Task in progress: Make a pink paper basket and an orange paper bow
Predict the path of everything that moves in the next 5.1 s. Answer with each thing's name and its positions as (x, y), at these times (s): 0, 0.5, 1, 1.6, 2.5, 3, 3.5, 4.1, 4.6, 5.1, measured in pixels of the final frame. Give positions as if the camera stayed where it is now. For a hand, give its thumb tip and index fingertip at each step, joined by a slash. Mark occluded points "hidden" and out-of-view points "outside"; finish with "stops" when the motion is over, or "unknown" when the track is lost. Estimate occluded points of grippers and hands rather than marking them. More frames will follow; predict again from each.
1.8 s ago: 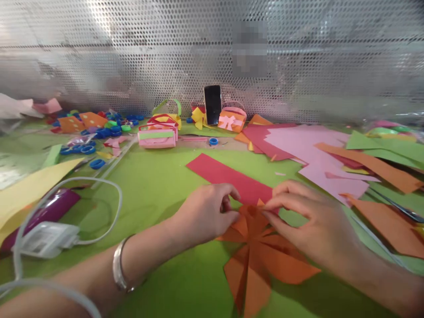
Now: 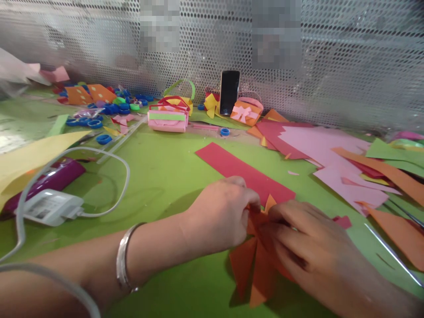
orange paper bow: (256, 244) (257, 241) (257, 241) (257, 239) (256, 236) (257, 230) stops
left hand: (244, 211)/(257, 214) (240, 215)/(249, 218) (244, 216)/(247, 221) (238, 214)/(246, 219) (250, 204)/(252, 197) (244, 187)/(240, 182) (242, 187)/(239, 182) (235, 181)/(237, 180) unknown
right hand: (274, 229)/(268, 242) (257, 208)/(261, 209) (254, 207)/(260, 212) (265, 216)/(257, 199) (363, 138)/(341, 150) outside outside outside outside unknown

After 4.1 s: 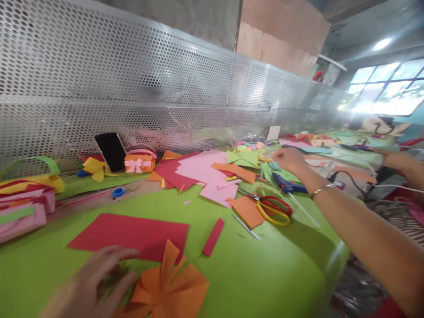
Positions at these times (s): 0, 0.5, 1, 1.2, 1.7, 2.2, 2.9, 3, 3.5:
small light blue paper bow: hidden hidden hidden (235, 156) (144, 268) (144, 265) (132, 275) (134, 283) (125, 271)
right hand: (269, 156)/(271, 154) (266, 147)/(267, 145) unknown

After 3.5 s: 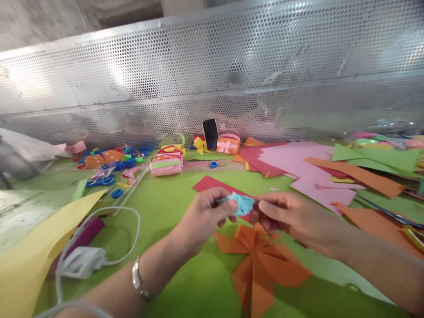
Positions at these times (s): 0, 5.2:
small light blue paper bow: (240, 205) (161, 186)
right hand: (252, 205)/(248, 217) (403, 243)/(395, 239)

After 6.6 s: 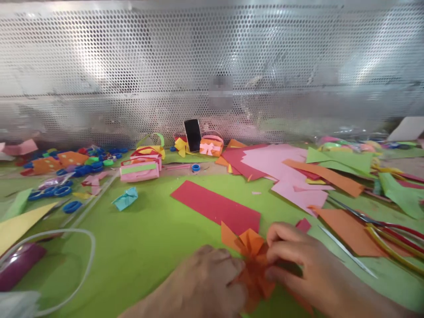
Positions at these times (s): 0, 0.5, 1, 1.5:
left hand: (246, 311)/(240, 300) (255, 292)/(251, 280) (252, 302)/(241, 297) outside/(247, 295)

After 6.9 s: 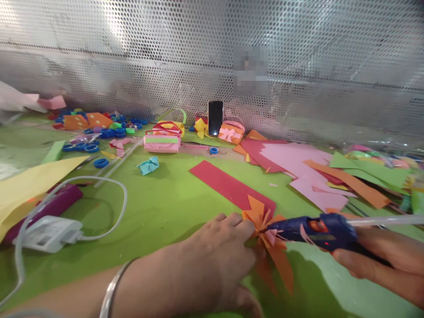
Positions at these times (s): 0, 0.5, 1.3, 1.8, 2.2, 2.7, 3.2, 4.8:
orange paper bow: (264, 234) (259, 229) (260, 230) (259, 228) (255, 226) (251, 224) (249, 222) (256, 231)
left hand: outside/(253, 262) (255, 295)/(259, 255) (253, 317)/(260, 258) (260, 305)/(256, 262) (254, 293)/(252, 259) (247, 258)/(246, 252) (246, 252)/(247, 250) (258, 297)/(252, 258)

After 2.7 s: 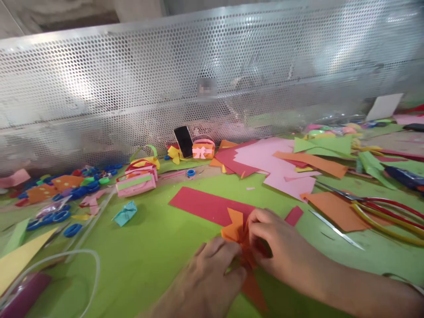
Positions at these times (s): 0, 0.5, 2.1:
orange paper bow: (241, 240) (239, 239) (243, 250)
left hand: (246, 282)/(246, 274) (242, 276)/(245, 272) outside/(246, 282)
right hand: (258, 246)/(257, 254) (259, 246)/(254, 252) (266, 202)/(274, 210)

